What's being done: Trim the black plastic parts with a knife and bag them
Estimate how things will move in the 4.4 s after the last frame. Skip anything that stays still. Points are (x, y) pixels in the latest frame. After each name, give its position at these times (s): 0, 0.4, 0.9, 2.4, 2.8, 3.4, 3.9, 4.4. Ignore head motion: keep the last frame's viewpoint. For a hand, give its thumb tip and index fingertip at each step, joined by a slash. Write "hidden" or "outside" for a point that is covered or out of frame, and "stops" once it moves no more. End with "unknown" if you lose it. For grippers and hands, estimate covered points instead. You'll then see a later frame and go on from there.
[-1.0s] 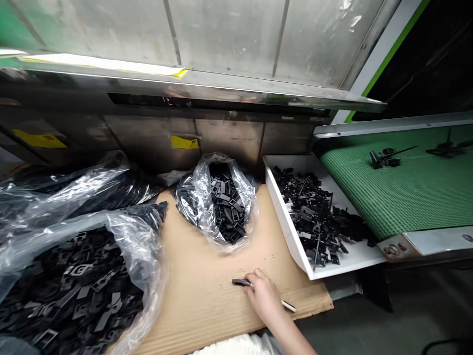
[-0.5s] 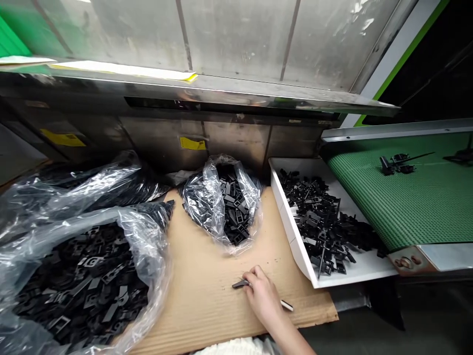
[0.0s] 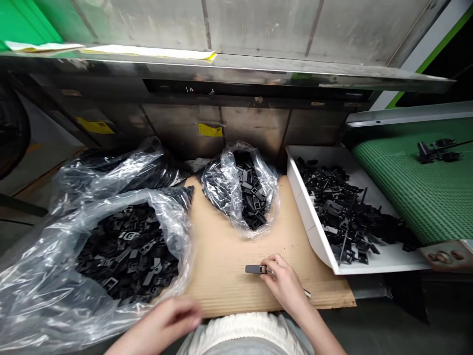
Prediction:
black plastic clip part: (256, 269) (241, 285) (247, 279) (232, 287) (241, 293) (238, 280) (244, 280) (244, 283)
silver utility knife: (305, 292) (290, 295) (276, 287) (270, 263) (287, 282) (266, 278) (260, 284) (265, 290)
left hand: (205, 325)/(204, 329) (245, 290)/(254, 289) (244, 290)/(252, 277) (229, 281)/(233, 285) (237, 286)/(242, 290) (245, 279)/(250, 289) (249, 286)/(255, 294) (249, 288)/(253, 295)
right hand: (269, 275)/(259, 267) (273, 277)/(269, 263) (283, 300)/(268, 274) (270, 276)/(259, 260) (274, 292)/(264, 277) (271, 289)/(257, 272) (267, 286)/(256, 275) (270, 298)/(258, 285)

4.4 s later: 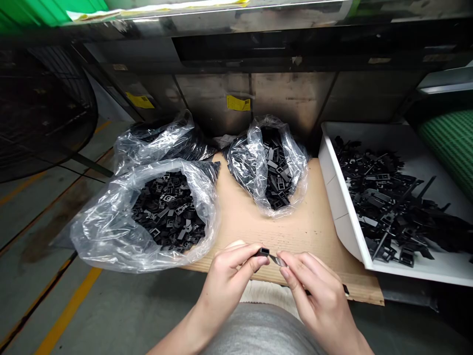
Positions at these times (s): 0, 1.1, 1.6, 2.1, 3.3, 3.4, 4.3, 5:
black plastic clip part: (262, 252) (263, 263) (262, 260) (248, 247) (260, 253) (268, 258) hidden hidden
silver utility knife: (282, 263) (303, 259) (278, 272) (282, 252) (297, 264) (296, 252) (313, 238) (312, 148)
smaller clear bag of black parts: (268, 166) (268, 166) (268, 166) (268, 166) (268, 166) (268, 166) (258, 166) (251, 139)
left hand: (266, 258)/(270, 265) (268, 266)/(273, 269) (259, 263)/(269, 263) (251, 245)/(261, 251) (262, 258)/(274, 266) (267, 258)/(276, 275) (240, 160)/(237, 152) (222, 133)/(222, 130)
right hand: (288, 272)/(276, 257) (287, 245)/(294, 268) (264, 246)/(265, 253) (277, 254)/(272, 235) (278, 262)/(269, 247) (273, 253)/(265, 266) (297, 231)/(296, 229) (305, 126)/(303, 127)

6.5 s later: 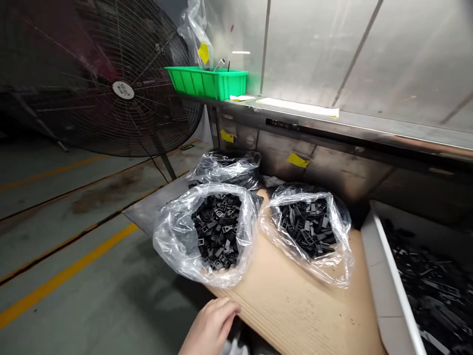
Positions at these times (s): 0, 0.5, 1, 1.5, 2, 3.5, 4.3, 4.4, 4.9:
silver utility knife: outside (384, 290) (295, 288) (308, 297) (321, 337) hidden (280, 280) stops
large clear bag of black parts: (209, 233) (209, 233) (209, 233) (209, 230) (206, 226) (194, 183) (194, 223) (196, 224) (201, 233)
black plastic sprue with attached parts: outside (364, 292) (285, 286) (293, 288) stops
left hand: (233, 310)/(243, 316) (257, 292)/(267, 291) (256, 298)/(265, 299) (211, 229)/(212, 227) (301, 228)/(302, 207) (165, 182)/(158, 180) (158, 237)/(163, 228) (160, 238)/(164, 227) (167, 250)/(178, 248)

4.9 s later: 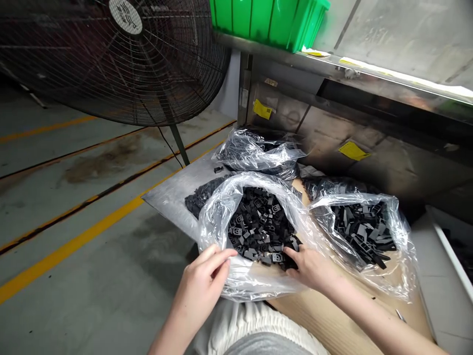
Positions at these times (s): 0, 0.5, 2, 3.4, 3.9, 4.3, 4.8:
large clear bag of black parts: (257, 235) (258, 238) (260, 235) (255, 240) (259, 250) stops
left hand: (229, 260)/(238, 256) (235, 265)/(243, 265) (288, 298)/(298, 280) (194, 268)/(186, 259) (216, 278)/(216, 276) (217, 282)/(220, 284) (210, 288)/(212, 290)
right hand: (292, 265)/(285, 245) (237, 274)/(233, 250) (325, 271)/(324, 270) (220, 249)/(216, 237) (247, 235)/(245, 227) (248, 262)/(248, 254) (242, 263)/(239, 259)

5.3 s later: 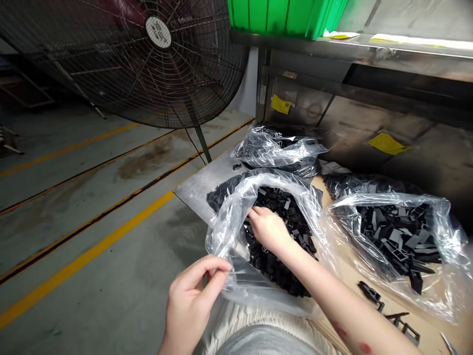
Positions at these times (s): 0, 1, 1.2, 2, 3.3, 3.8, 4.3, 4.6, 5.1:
large clear bag of black parts: (270, 242) (270, 240) (271, 240) (274, 245) stops
left hand: (225, 272)/(228, 275) (219, 269)/(222, 273) (219, 271)/(223, 275) (242, 268)/(247, 264) (299, 231)/(294, 229) (305, 242)/(309, 241) (277, 237)/(276, 234) (282, 210)/(282, 205) (298, 239)/(299, 226)
right hand: (254, 221)/(248, 212) (256, 222)/(251, 214) (265, 235)/(261, 228) (295, 250)/(293, 232) (362, 280)/(365, 298) (362, 270)/(368, 286) (361, 272)/(366, 288) (359, 271)/(364, 288) (352, 263)/(357, 280)

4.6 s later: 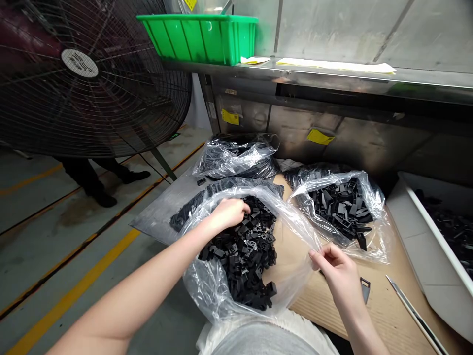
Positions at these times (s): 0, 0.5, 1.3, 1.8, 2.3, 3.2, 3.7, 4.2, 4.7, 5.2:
large clear bag of black parts: (245, 248) (246, 249) (252, 246) (254, 249) (252, 249) (249, 250) (253, 253) stops
left hand: (248, 215)/(248, 210) (267, 238)/(267, 226) (285, 241)/(281, 232) (273, 212)/(273, 207) (279, 214)/(279, 205) (283, 213)/(280, 206) (303, 252)/(299, 231) (242, 216)/(235, 203) (275, 238)/(274, 230) (244, 221)/(244, 213)
right hand: (311, 250)/(318, 263) (305, 244)/(312, 258) (323, 235)/(329, 245) (325, 246)/(332, 257) (323, 233)/(330, 244) (324, 241)/(331, 251) (325, 244)/(332, 253) (325, 249)/(331, 258) (321, 247)/(326, 255) (325, 251)/(330, 260)

